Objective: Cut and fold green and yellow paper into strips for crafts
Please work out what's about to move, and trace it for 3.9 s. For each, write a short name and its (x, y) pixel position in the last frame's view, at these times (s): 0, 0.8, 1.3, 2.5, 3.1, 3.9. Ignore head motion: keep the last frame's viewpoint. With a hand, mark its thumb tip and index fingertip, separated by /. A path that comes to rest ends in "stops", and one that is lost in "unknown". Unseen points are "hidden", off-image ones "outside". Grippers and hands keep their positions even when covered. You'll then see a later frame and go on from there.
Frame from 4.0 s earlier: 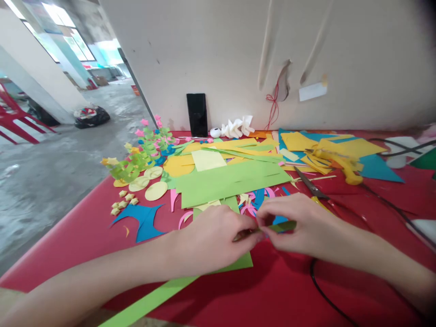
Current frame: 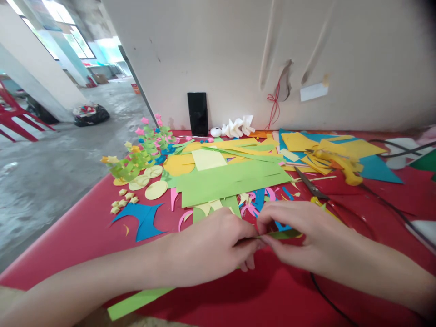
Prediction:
long green paper strip: (167, 291) (169, 291) (166, 286) (182, 276) (181, 270) (185, 237)
left hand: (258, 245)/(256, 273) (262, 245)/(260, 278) (263, 247)/(259, 283) (261, 245)/(254, 275) (263, 241)/(258, 268) (247, 218)/(240, 240)
right hand: (270, 238)/(267, 239) (271, 240)/(267, 242) (287, 240)/(285, 244) (266, 241)/(264, 244) (279, 230)/(280, 233) (323, 165)/(312, 165)

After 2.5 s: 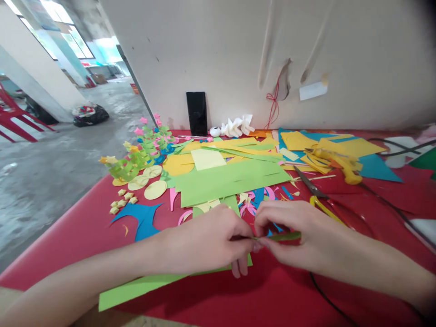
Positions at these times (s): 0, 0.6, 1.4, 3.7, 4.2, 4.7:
long green paper strip: (181, 276) (180, 270) (183, 237) hidden (248, 200) (251, 200)
left hand: (259, 245)/(253, 275) (262, 240)/(257, 268) (246, 218)/(239, 240) (234, 189)/(245, 185) (252, 200)/(244, 205) (257, 210)/(243, 225)
right hand: (265, 241)/(263, 243) (278, 229)/(279, 232) (322, 164)/(311, 164) unknown

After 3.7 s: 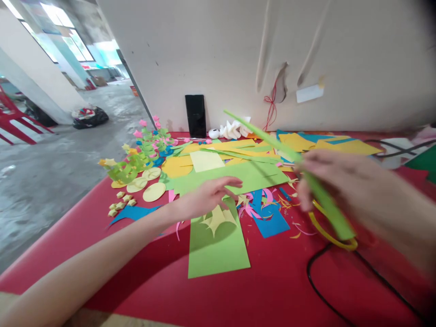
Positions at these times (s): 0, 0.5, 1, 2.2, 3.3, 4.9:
long green paper strip: hidden (246, 202) (249, 202) (247, 192) (222, 164) (217, 174)
scissors with red and yellow handles: (320, 218) (320, 218) (320, 218) (320, 198) (338, 196) hidden
left hand: (232, 191)/(243, 187) (250, 201)/(242, 207) (255, 212)/(241, 226) (246, 206)/(241, 235) (238, 185)/(242, 180) (226, 179)/(225, 178)

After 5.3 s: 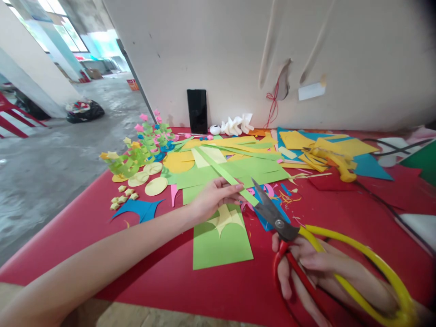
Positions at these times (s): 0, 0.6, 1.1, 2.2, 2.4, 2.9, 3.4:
long green paper strip: (226, 176) (225, 178) (228, 181) (232, 186) (234, 186) stops
scissors with red and yellow handles: hidden (285, 237) hidden (285, 243) (285, 240) (288, 243) (288, 245)
left hand: (243, 187)/(241, 186) (255, 204)/(252, 206) (256, 207)/(254, 210) (261, 216)/(255, 218) (263, 219)/(257, 218) (255, 201)/(249, 206) (254, 203)/(248, 209)

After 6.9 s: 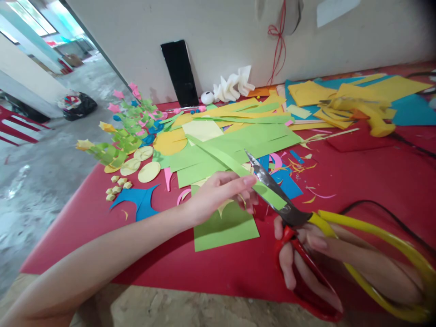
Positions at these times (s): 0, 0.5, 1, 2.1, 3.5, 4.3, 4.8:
long green paper strip: (238, 169) (240, 171) (241, 174) (247, 177) (252, 179) stops
left hand: (258, 176)/(250, 203) (259, 181)/(253, 197) (258, 184)/(253, 199) (263, 200)/(261, 201) (253, 177)/(249, 184) (255, 179)/(252, 187) (258, 184)/(256, 190)

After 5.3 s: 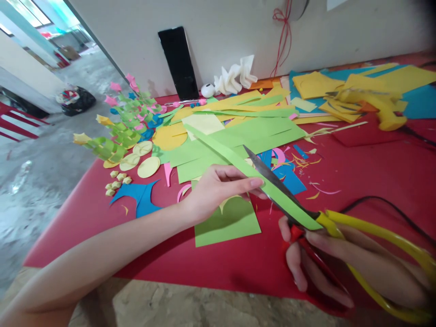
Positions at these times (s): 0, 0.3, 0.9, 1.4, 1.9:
long green paper strip: (255, 175) (252, 173) (255, 176) (250, 169) (245, 167)
left hand: (261, 184)/(260, 189) (262, 185)/(263, 187) (253, 165)/(245, 175) (260, 175)/(256, 178) (262, 181)/(258, 181)
right hand: (303, 229)/(294, 268) (306, 234)/(293, 255) (322, 267)/(295, 285) (316, 259)/(280, 247) (305, 234)/(294, 266)

